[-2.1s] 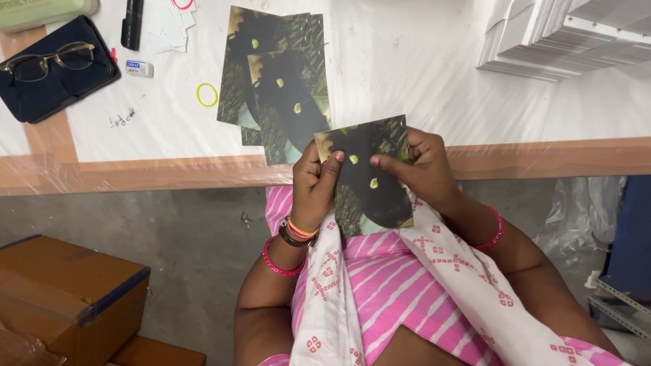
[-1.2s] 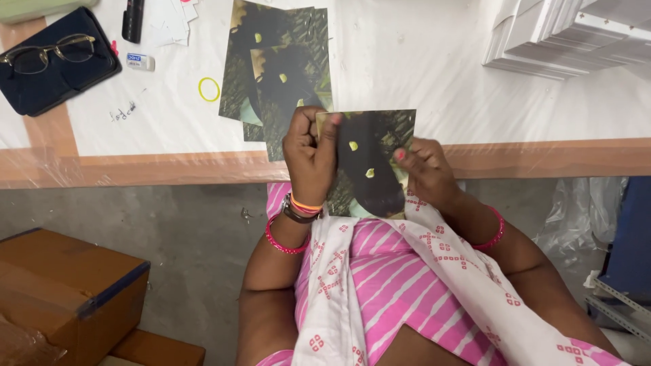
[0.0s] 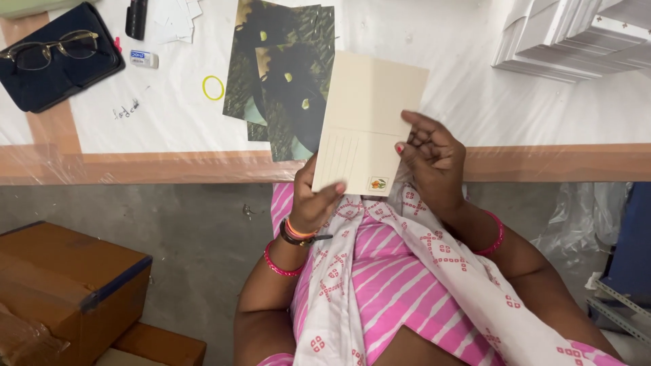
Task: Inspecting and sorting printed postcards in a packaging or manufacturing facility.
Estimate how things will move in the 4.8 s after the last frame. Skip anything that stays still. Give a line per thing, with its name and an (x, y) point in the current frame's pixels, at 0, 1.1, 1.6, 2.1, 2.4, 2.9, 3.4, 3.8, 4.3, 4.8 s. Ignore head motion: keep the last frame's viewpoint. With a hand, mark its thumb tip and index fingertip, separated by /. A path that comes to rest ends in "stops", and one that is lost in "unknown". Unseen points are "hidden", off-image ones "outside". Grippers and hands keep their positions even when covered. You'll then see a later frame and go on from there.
black cat postcard: (368, 124) (278, 88) (286, 86) stops
stack of black cat postcards: hidden hidden (386, 33) (408, 104) (438, 125) (437, 135) (428, 132) (431, 132) (460, 139) (462, 134)
black cat postcard: hidden hidden hidden hidden hidden hidden hidden (397, 125) (361, 117) (366, 118)
left hand: (333, 181)/(342, 150) (331, 138)/(297, 103) (335, 145)/(289, 108) (361, 149)/(348, 112) (384, 166)/(380, 121) (414, 209)/(375, 117) (402, 201)/(376, 115) (385, 196)/(384, 122) (329, 142)/(325, 130) (328, 142)/(330, 127)

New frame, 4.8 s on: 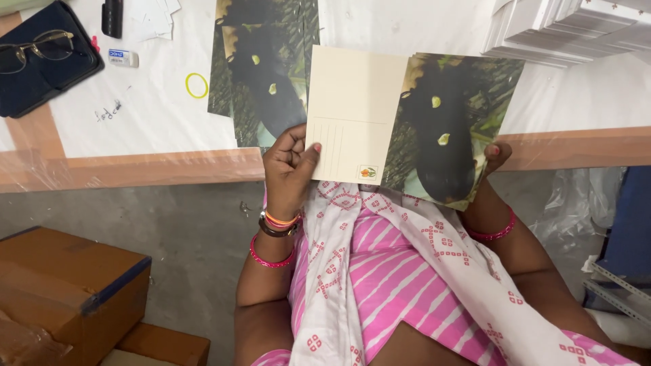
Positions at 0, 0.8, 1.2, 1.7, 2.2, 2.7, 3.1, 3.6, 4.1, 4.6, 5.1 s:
stack of black cat postcards: (451, 129) (430, 125) (474, 116) (447, 96) stops
black cat postcard: (353, 116) (332, 115) (275, 90) (301, 104) (326, 132) (328, 134) (299, 124) (343, 173) (355, 144) (362, 142) (377, 162)
left hand: (315, 142)/(317, 127) (301, 146)/(298, 128) (288, 140)/(269, 119) (307, 158)/(292, 134) (335, 181)/(325, 157) (334, 180)/(324, 154) (311, 172)/(296, 148) (236, 167)/(213, 138) (310, 143)/(313, 139) (316, 151)/(316, 130) (339, 169)/(329, 161)
right hand: (456, 140)/(409, 116) (467, 145)/(459, 144) (472, 158)/(472, 144) (383, 188)/(376, 159) (371, 159)/(376, 159) (422, 126)/(394, 160) (372, 169)/(377, 118) (404, 147)/(399, 151) (378, 166)/(373, 131) (401, 170)/(397, 140) (416, 186)/(403, 149)

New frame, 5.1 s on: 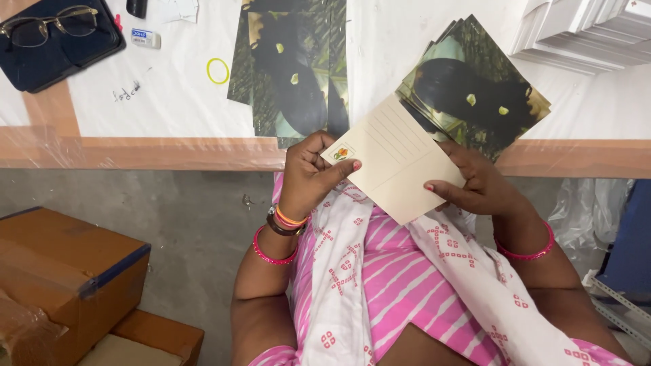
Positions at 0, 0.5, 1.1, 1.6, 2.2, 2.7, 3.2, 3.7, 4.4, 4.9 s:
black cat postcard: (289, 74) (289, 74) (289, 74) (289, 74) (289, 74) (275, 70) (279, 68) (316, 77) (295, 69) (295, 69)
stack of black cat postcards: (473, 93) (473, 93) (473, 93) (473, 93) (473, 93) (473, 93) (473, 93) (473, 93) (455, 108) (456, 126)
black cat postcard: (394, 160) (388, 154) (393, 165) (367, 130) (451, 82) (445, 86) (433, 89) hidden hidden hidden
left hand: (355, 163)/(345, 155) (318, 136)/(344, 131) (318, 134)/(350, 138) (352, 187)/(351, 191) (352, 134)/(275, 88) (295, 122)/(254, 84) (267, 121)/(253, 91) (284, 107)/(277, 84) (399, 160)/(379, 107) (389, 162)/(371, 104)
right hand: (430, 185)/(420, 148) (424, 180)/(415, 149) (411, 144)/(395, 136) (454, 137)/(438, 146) (461, 110)/(473, 84) (455, 114)/(464, 90) (453, 115)/(454, 93) (420, 128)/(445, 78) (452, 152)/(507, 63) (467, 146)/(493, 111)

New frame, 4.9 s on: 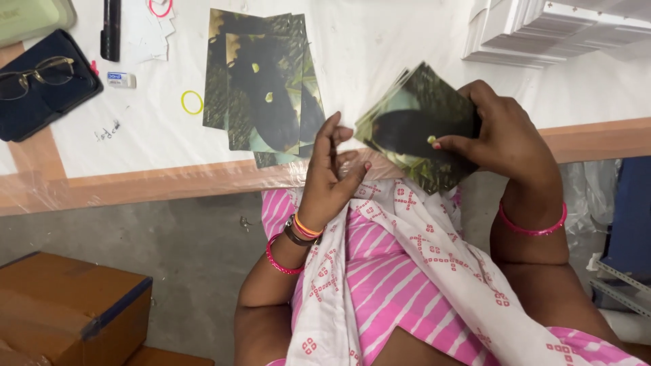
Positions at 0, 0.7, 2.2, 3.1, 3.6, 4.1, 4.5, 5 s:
stack of black cat postcards: (422, 127) (409, 146) (410, 118) (413, 125) (421, 128) (426, 122) stops
black cat postcard: hidden hidden hidden (401, 120) (400, 124) (337, 117) (331, 110) (327, 108)
left hand: (365, 168)/(340, 115) (362, 164)/(353, 149) (356, 174)/(297, 120) (404, 205)/(364, 113) (398, 205)/(363, 114) (298, 187)/(339, 142) (266, 170)/(317, 133) (288, 156)/(301, 130)
right hand: (438, 144)/(458, 107) (449, 136)/(450, 91) (425, 136)/(431, 106) (421, 157)/(402, 121) (417, 163)/(402, 115) (451, 148)/(424, 121) (438, 151)/(424, 108) (440, 146)/(426, 108)

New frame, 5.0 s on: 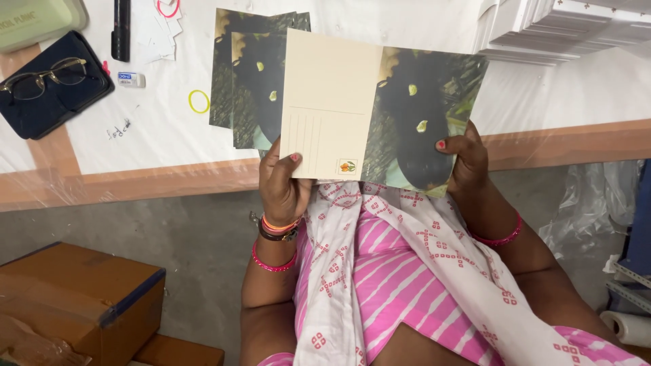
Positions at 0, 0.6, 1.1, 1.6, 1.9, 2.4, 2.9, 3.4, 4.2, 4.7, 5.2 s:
stack of black cat postcards: (425, 120) (446, 109) (433, 121) (423, 119) (430, 119) (416, 122) stops
black cat postcard: (331, 107) (390, 122) (382, 139) (313, 121) (265, 92) (258, 89) (249, 86) (249, 93) (281, 114) (269, 102) (277, 94)
left hand: (292, 154)/(305, 128) (381, 205)/(380, 141) (370, 167)/(331, 121) (271, 128)/(267, 120) (228, 97)/(210, 85) (308, 113)/(247, 81) (296, 115)/(214, 76) (253, 107)/(228, 106) (272, 122)/(259, 111) (243, 109)/(243, 101) (265, 125)/(265, 105)
right hand: (445, 144)/(431, 106) (442, 147)/(425, 106) (434, 152)/(414, 119) (440, 148)/(424, 115) (448, 146)/(430, 122) (437, 147)/(416, 122) (434, 148)/(416, 124) (432, 150)/(413, 114) stops

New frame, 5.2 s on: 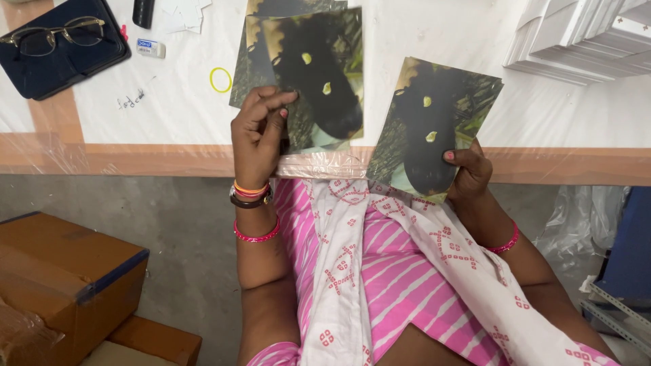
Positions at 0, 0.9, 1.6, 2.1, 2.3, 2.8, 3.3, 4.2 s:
stack of black cat postcards: (435, 128) (446, 130) (436, 114) (429, 111) (431, 112) (439, 109) (444, 115) (438, 111)
black cat postcard: (316, 79) (318, 73) (273, 68) stops
black cat postcard: hidden hidden hidden (414, 115) (410, 114) (402, 108) (379, 99) (379, 116)
left hand: (284, 111)/(288, 91) (303, 111)/(294, 88) (376, 121)/(355, 84) (414, 171)/(358, 98) (410, 169)/(353, 98) (413, 173)/(358, 101) (389, 158)/(324, 84) (331, 126)/(333, 111)
right hand: (451, 154)/(435, 119) (464, 158)/(442, 135) (452, 131)/(433, 108) (429, 131)/(421, 105) (445, 127)/(425, 114) (439, 126)/(425, 120) (415, 146)/(422, 108) (412, 143)/(424, 109)

